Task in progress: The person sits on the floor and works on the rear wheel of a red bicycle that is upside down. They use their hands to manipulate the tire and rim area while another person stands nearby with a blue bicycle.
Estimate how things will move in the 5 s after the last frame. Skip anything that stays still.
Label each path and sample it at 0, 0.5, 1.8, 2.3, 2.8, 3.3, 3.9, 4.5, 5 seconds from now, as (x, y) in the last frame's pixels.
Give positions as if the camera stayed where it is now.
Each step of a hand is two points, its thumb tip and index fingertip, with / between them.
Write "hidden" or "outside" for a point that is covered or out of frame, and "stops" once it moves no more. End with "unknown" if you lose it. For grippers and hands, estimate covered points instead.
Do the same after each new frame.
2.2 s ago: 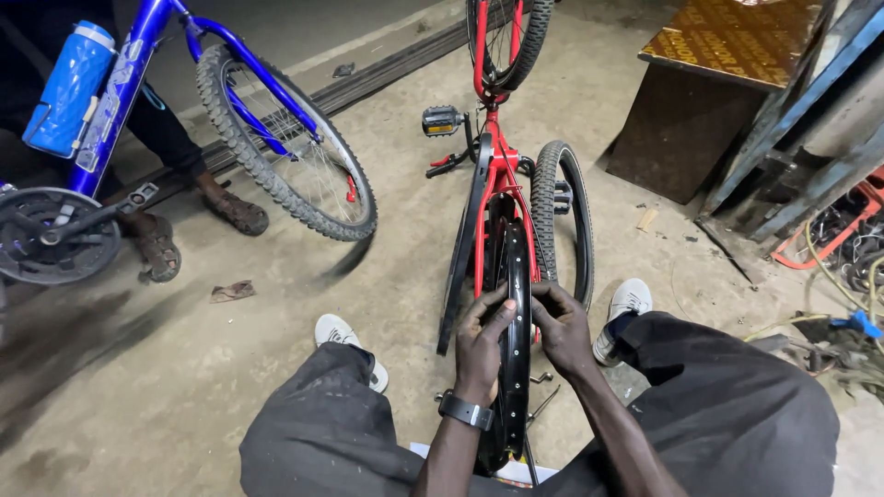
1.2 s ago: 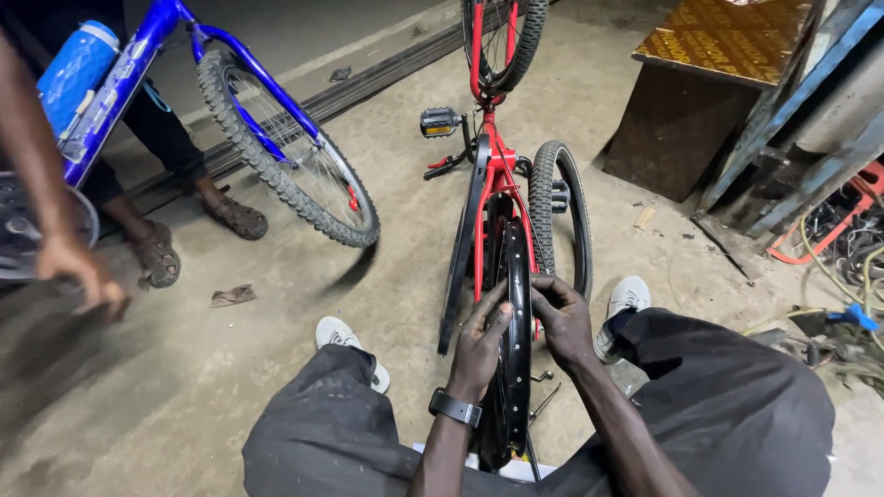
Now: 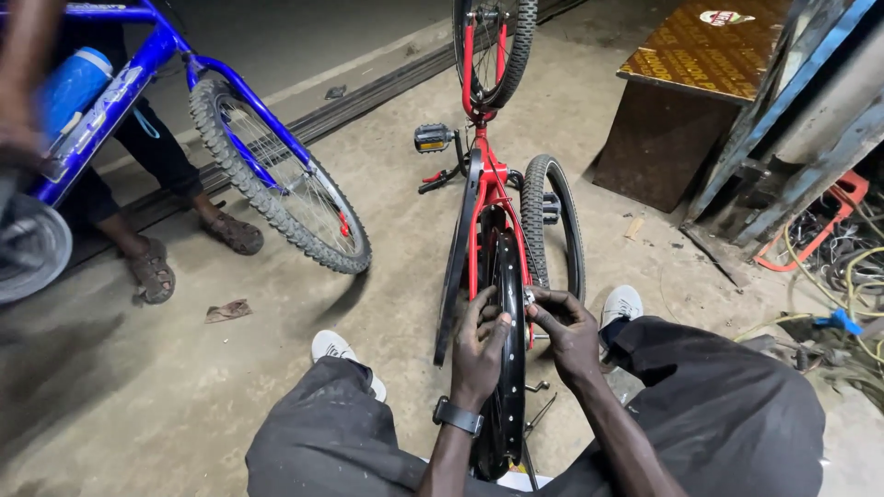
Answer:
black bicycle wheel rim without tire: (506, 351) (507, 351) (509, 331) stops
left hand: (506, 314)/(493, 286) (499, 322)/(503, 315) (508, 329)/(505, 328) (508, 320)/(507, 320) (511, 312)/(511, 320) (514, 315)/(509, 319) (510, 314)/(510, 321) (513, 312)/(507, 303) (512, 326)/(507, 313)
right hand: (528, 306)/(533, 294) (525, 312)/(530, 296) (524, 331)/(523, 317) (520, 324)/(521, 311) (517, 321)/(518, 307) (518, 323)/(514, 309) (522, 312)/(523, 299) (510, 320)/(515, 301) (522, 312)/(521, 288)

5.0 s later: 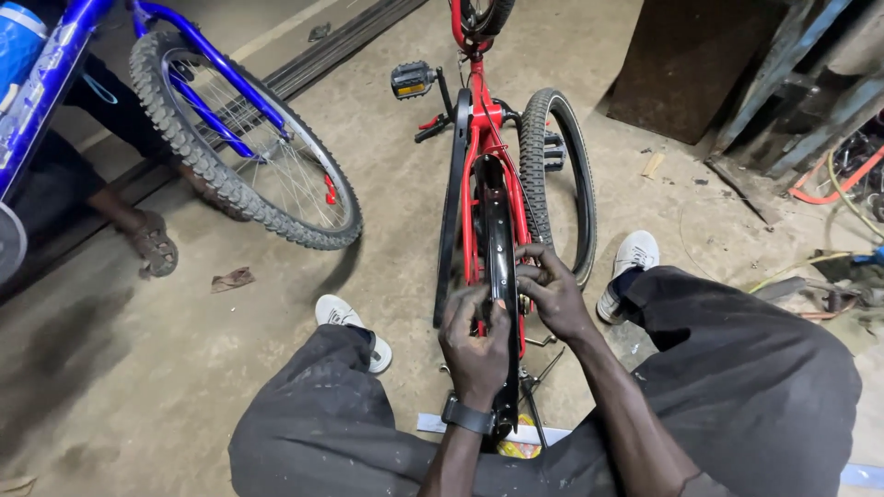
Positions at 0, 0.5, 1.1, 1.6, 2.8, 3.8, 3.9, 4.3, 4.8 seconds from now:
black bicycle wheel rim without tire: (497, 298) (496, 295) (496, 300) (496, 313) (494, 320) (496, 320) (497, 321) stops
small silver spoke wrench: hidden hidden hidden hidden (515, 241) (546, 255) (547, 256) stops
left hand: (497, 301)/(492, 287) (493, 306)/(492, 295) (493, 305)/(496, 284) (494, 302)/(490, 276) (493, 287)/(487, 254) (466, 238)/(478, 220) (463, 238)/(477, 219) (456, 248)/(467, 239) (465, 256)/(474, 235)
right hand: (514, 279)/(513, 253) (505, 274)/(509, 273) (511, 273)/(504, 261) (514, 270)/(509, 252) (512, 237)/(514, 222) (541, 258)/(543, 244) stops

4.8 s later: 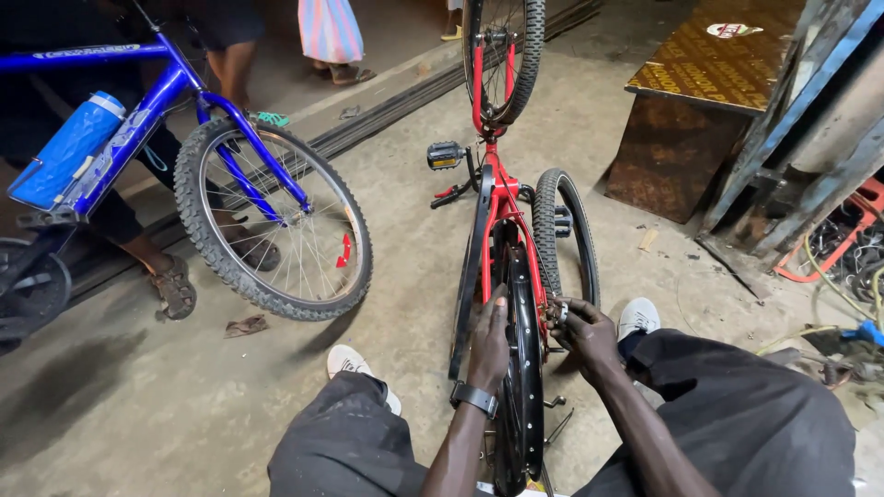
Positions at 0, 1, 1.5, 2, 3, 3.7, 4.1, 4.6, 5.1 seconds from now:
black bicycle wheel rim without tire: (521, 362) (524, 364) (524, 365) (525, 370) (526, 372) (528, 371) (528, 367) (527, 350) (531, 340)
left hand: (500, 296)/(504, 281) (510, 311)/(514, 300) (510, 321)/(512, 311) (501, 349)/(515, 350) (524, 355)/(525, 354) (522, 356)/(521, 328) (522, 354)/(527, 330) (521, 346)/(524, 329) (525, 343)/(531, 335)
right hand: (555, 310)/(558, 299) (558, 310)/(560, 299) (558, 312)/(561, 299) (560, 310)/(559, 299) (559, 312)/(558, 301) (565, 315)/(553, 301) (549, 335)/(541, 308) (538, 338)/(536, 312) (545, 330)/(533, 314)

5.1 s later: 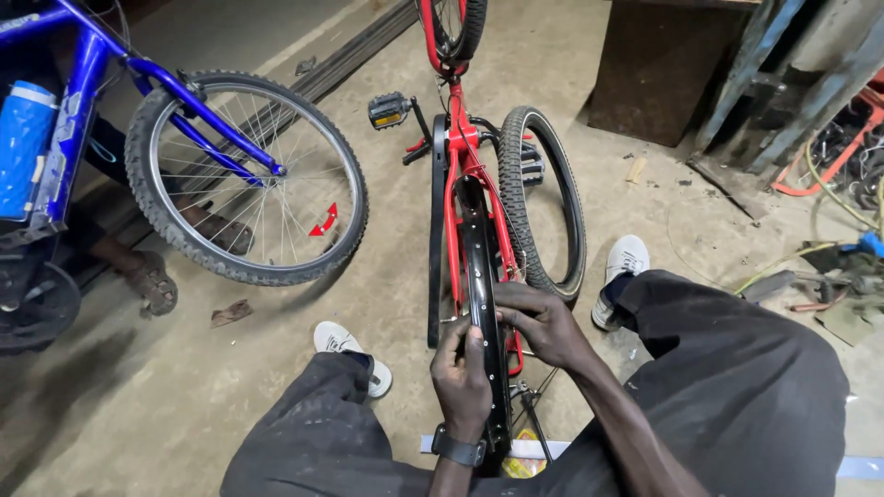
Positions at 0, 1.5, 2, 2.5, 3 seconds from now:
black bicycle wheel rim without tire: (482, 324) (476, 301) (476, 307) stops
left hand: (474, 330)/(483, 318) (469, 324)/(466, 302) (470, 324)/(469, 306) (471, 325)/(469, 309) (472, 319)/(468, 299)
right hand: (497, 312)/(484, 294) (479, 317)/(469, 307) (492, 314)/(487, 305) (491, 311)/(487, 286) (501, 308)/(502, 293)

